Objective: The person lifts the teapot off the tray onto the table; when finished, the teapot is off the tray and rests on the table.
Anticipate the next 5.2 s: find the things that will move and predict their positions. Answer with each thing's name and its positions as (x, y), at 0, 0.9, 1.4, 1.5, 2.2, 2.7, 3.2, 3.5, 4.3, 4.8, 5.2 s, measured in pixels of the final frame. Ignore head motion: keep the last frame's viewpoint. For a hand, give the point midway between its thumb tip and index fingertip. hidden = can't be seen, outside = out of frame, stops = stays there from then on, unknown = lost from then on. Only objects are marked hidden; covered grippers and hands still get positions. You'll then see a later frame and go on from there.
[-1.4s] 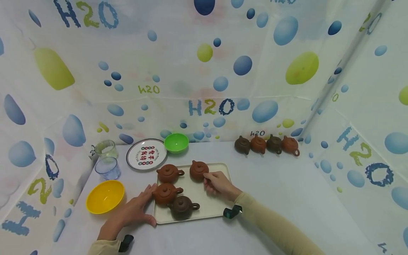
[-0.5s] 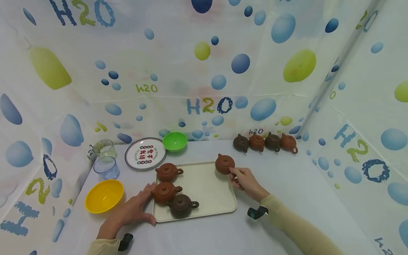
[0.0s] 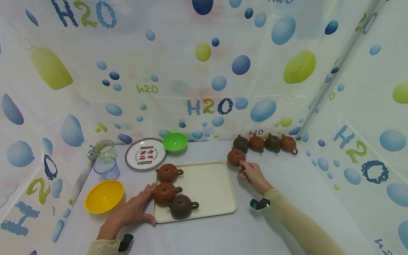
dark brown clay teapot: (180, 206) (180, 206) (180, 206) (180, 206) (180, 206) (180, 206) (180, 206) (181, 206) (185, 202) (207, 200) (230, 196)
right hand: (235, 165) (232, 163) (242, 164) (243, 166) (238, 173) (216, 184) (191, 197) (187, 205) (193, 204) (215, 205) (238, 204)

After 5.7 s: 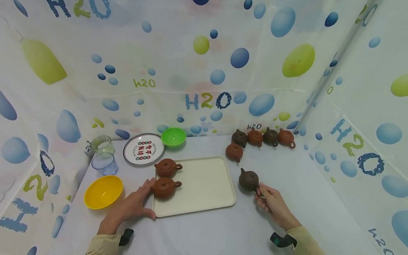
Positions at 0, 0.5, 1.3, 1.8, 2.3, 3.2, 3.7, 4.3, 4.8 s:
dark brown clay teapot: (249, 181) (256, 160) (253, 152) stops
right hand: (253, 188) (257, 167) (254, 156) (253, 156) (260, 158) (253, 164) (230, 167) (203, 176) (186, 181)

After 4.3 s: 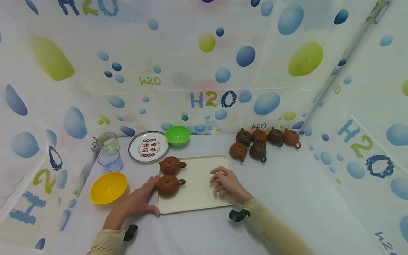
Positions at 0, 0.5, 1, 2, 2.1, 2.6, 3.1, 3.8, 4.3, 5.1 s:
red-brown clay teapot: (168, 185) (168, 185) (168, 186) (184, 187) (187, 187) (213, 186) (247, 182) (277, 174) (280, 155) (276, 152)
right hand: (207, 174) (190, 179) (173, 188) (191, 194) (195, 194) (219, 196) (253, 193) (280, 183) (281, 162) (275, 157)

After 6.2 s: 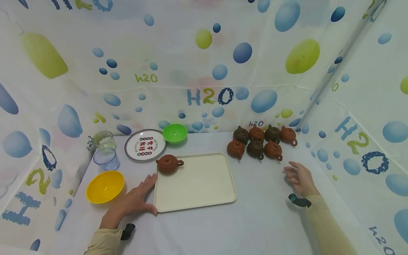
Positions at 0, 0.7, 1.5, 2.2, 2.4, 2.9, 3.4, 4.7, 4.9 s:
red-brown clay teapot: (168, 164) (168, 164) (168, 164) (168, 164) (168, 164) (168, 164) (166, 166) (186, 175) (192, 176)
right hand: (286, 161) (267, 163) (229, 160) (199, 159) (188, 161) (174, 162) (169, 169) (189, 184) (195, 186)

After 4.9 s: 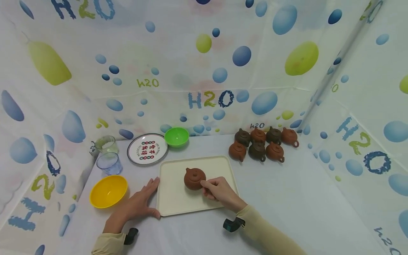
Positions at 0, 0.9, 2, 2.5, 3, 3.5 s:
red-brown clay teapot: (194, 178) (232, 184) (294, 178) (300, 164) (295, 154) (292, 151)
right hand: (197, 188) (234, 195) (295, 189) (299, 173) (294, 161) (290, 157)

